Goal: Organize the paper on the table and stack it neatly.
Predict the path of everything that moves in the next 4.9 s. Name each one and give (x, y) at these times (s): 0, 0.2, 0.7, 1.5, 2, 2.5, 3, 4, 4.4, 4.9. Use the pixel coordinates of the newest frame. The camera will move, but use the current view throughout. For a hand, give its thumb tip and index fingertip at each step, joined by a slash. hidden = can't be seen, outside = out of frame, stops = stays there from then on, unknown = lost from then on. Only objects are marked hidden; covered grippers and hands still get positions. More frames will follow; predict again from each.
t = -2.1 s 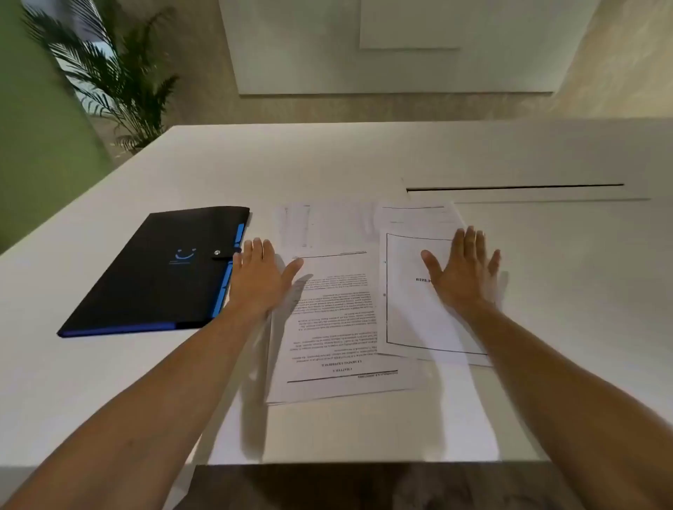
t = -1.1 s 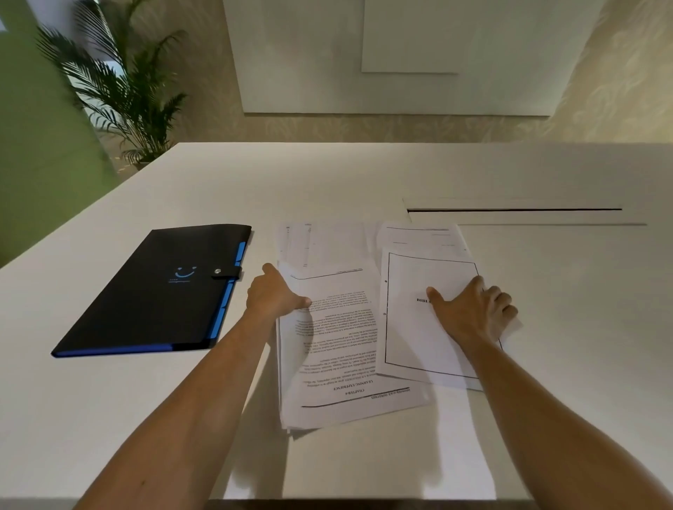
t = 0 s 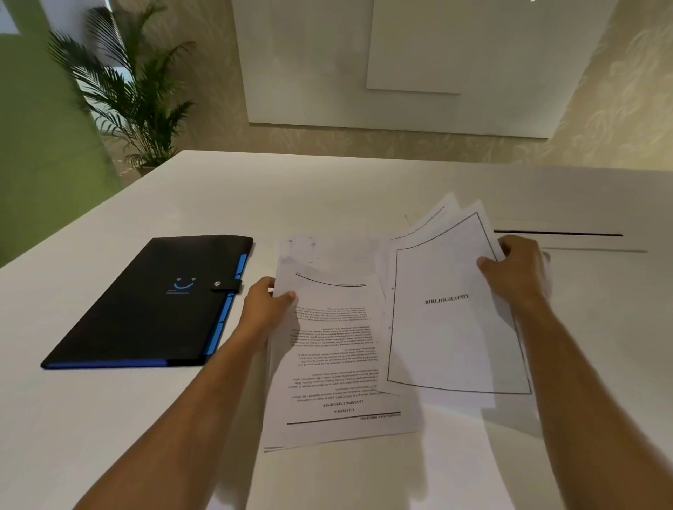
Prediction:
sheets with printed paragraphs: (336, 350) (335, 351) (322, 351) hidden hidden hidden hidden hidden hidden hidden
sheets with bordered Bibliography page: (451, 307) (465, 298) (408, 267) (341, 336) (335, 305) (363, 272) (416, 296) (411, 291) (387, 293) hidden
mostly blank white sheets: (326, 252) (326, 252) (326, 252) (326, 252) (326, 252) (326, 252) (326, 252) (305, 232) (307, 143) (366, 307)
left hand: (292, 290)/(285, 286) (287, 291)/(283, 289) (282, 289)/(284, 289) (290, 274)/(278, 283) (305, 263)/(293, 240) (287, 222)/(289, 231) (325, 277)/(282, 263) (284, 224)/(266, 204) (268, 153)/(242, 115) (328, 294)/(319, 279)
right hand: (485, 259)/(489, 262) (480, 239)/(480, 240) (439, 217)/(441, 213) (375, 295)/(383, 284) (371, 271)/(372, 272) (393, 257)/(396, 247) (444, 289)/(451, 287) (442, 275)/(445, 272) (421, 278)/(420, 268) (438, 252)/(406, 266)

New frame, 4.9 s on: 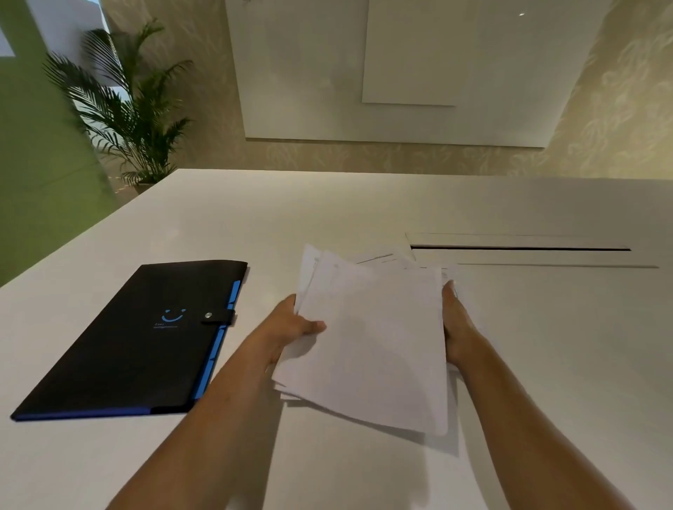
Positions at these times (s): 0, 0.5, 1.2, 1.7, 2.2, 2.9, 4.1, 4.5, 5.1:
mostly blank white sheets: (368, 339) (363, 342) (354, 230) (347, 261) (351, 260) (327, 329) (320, 328) (321, 330) hidden
sheets with printed table on top page: (442, 315) (442, 315) (442, 315) (442, 315) (442, 315) (442, 315) (406, 283) (417, 218) (315, 329)
left hand: (327, 325)/(317, 308) (319, 326)/(319, 315) (319, 208)/(292, 184) (320, 239)/(305, 221) (320, 255)/(311, 248) (289, 306)/(278, 307) (290, 310)/(278, 312) (293, 313)/(278, 310) (264, 276)/(292, 298)
right hand: (443, 278)/(409, 292) (397, 321)/(398, 295) (401, 230)/(412, 208) (389, 269)/(400, 240) (395, 279)/(404, 246) (428, 309)/(470, 309) (447, 289)/(459, 274) (471, 242)/(487, 230) (383, 336)/(379, 295)

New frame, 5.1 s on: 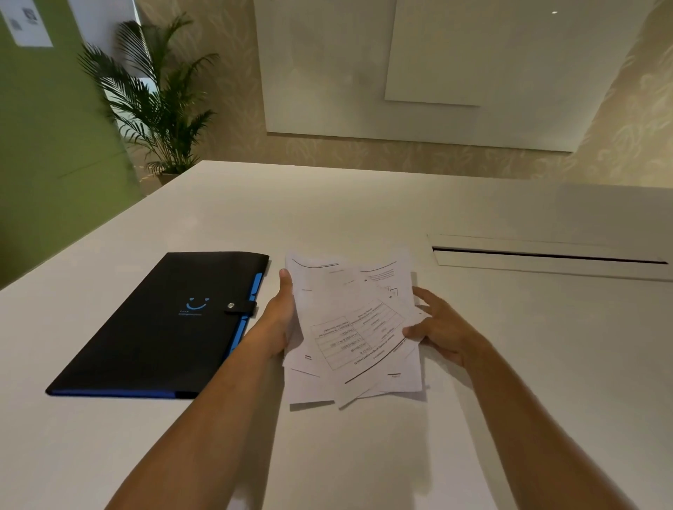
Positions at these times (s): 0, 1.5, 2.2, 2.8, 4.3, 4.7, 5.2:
sheets with printed table on top page: (352, 326) (380, 275) (407, 229) (414, 219) (399, 237) (444, 243) (426, 233)
left hand: (287, 270)/(313, 293) (342, 276)/(321, 249) (360, 204)/(335, 191) (349, 213)/(351, 214) (360, 271)/(359, 268) (325, 238)/(316, 229) (332, 218)/(326, 207)
right hand: (403, 337)/(401, 296) (407, 274)/(413, 253) (428, 253)/(443, 210) (427, 253)/(441, 227) (418, 290)/(426, 272) (466, 273)/(467, 254) (456, 250)/(458, 237)

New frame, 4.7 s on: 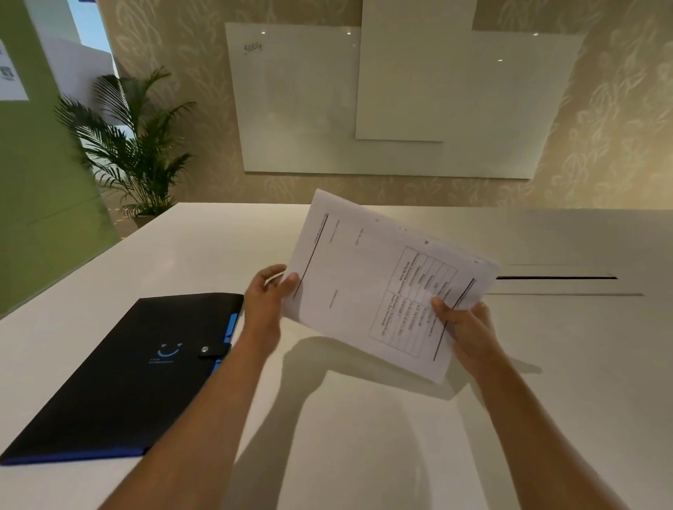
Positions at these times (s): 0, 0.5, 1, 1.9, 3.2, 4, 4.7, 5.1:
sheets with printed table on top page: (384, 284) (368, 277) (363, 301) (363, 300) (361, 268) (362, 285) (354, 290) (354, 295)
left hand: (296, 276)/(287, 268) (301, 257)/(296, 247) (307, 288)/(272, 262) (296, 278)/(263, 246) (300, 322)/(301, 310) (319, 279)/(303, 260) (316, 294)/(303, 273) (306, 289)/(301, 274)
right hand: (431, 302)/(430, 283) (420, 280)/(421, 268) (421, 300)/(453, 261) (425, 295)/(453, 255) (407, 308)/(397, 309) (394, 303)/(391, 278) (388, 311)/(400, 290) (392, 304)/(394, 286)

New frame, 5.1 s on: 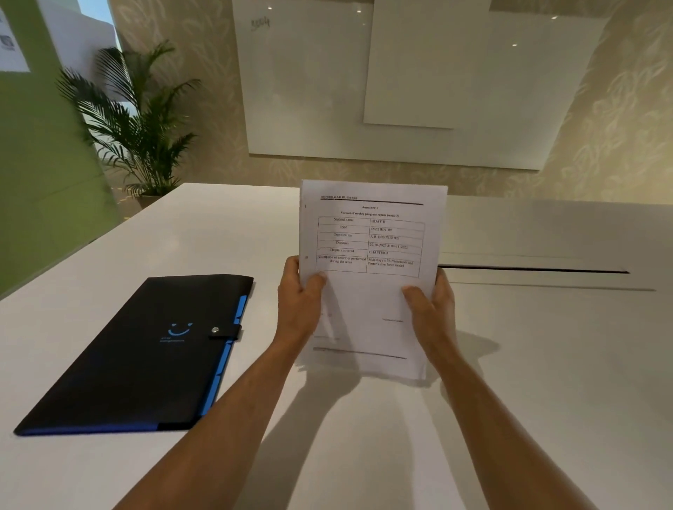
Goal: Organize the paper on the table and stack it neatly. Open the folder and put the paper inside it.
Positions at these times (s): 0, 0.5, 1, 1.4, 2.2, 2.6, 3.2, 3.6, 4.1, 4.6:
black folder with blue dividers: (154, 350) (154, 350) (154, 350) (154, 350) (154, 350) (154, 350) (154, 350) (156, 355) (179, 347) (194, 336)
sheets with printed table on top page: (368, 280) (364, 339) (366, 352) stops
left hand: (320, 273)/(315, 258) (315, 312)/(313, 313) (321, 333)/(310, 324) (301, 316)/(293, 315) (211, 341)/(207, 321) (209, 341)/(214, 320) (226, 336)/(212, 325) (232, 339)/(221, 322) (243, 320)/(240, 306) (244, 310)/(230, 278)
right hand: (407, 291)/(410, 273) (401, 331)/(401, 315) (399, 349)/(402, 338) (396, 329)/(409, 325) (222, 343)/(231, 342) (229, 354)/(231, 342) (233, 333)/(240, 318) (247, 331)/(259, 316) (276, 321)/(274, 314) (295, 310)/(292, 304)

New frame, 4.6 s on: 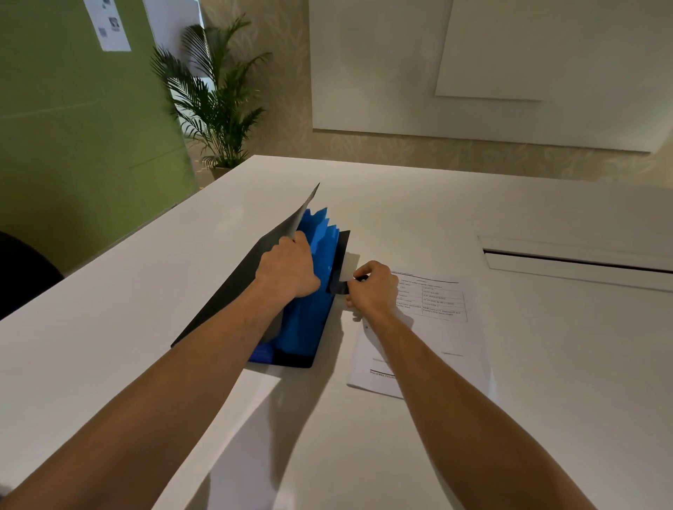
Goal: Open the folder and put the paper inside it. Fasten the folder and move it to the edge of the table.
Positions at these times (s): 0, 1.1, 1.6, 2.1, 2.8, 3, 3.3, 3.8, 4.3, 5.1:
black folder with blue dividers: (268, 293) (289, 305) (293, 305) (292, 304) (311, 306) (329, 309) (377, 321) (389, 321) (395, 321) (398, 319)
sheets with printed table on top page: (423, 333) (423, 333) (425, 334) (424, 328) (415, 294) (404, 307) (408, 315) (425, 275) hidden hidden
left hand: (308, 278)/(297, 246) (364, 312)/(329, 305) (363, 321)/(338, 304) (368, 324)/(338, 303) (350, 286)/(354, 272) (367, 290)/(368, 283) (404, 289)/(406, 277) (428, 295)/(430, 282) (440, 303)/(446, 294) (436, 327)/(429, 308)
right hand: (356, 283)/(353, 276) (458, 312)/(481, 318) (467, 309)/(479, 319) (465, 321)/(465, 304) (456, 286)/(456, 261) (419, 279)/(430, 264) (409, 283)/(420, 274) (420, 308)/(435, 294) (444, 294)/(455, 314) (445, 315)/(441, 316)

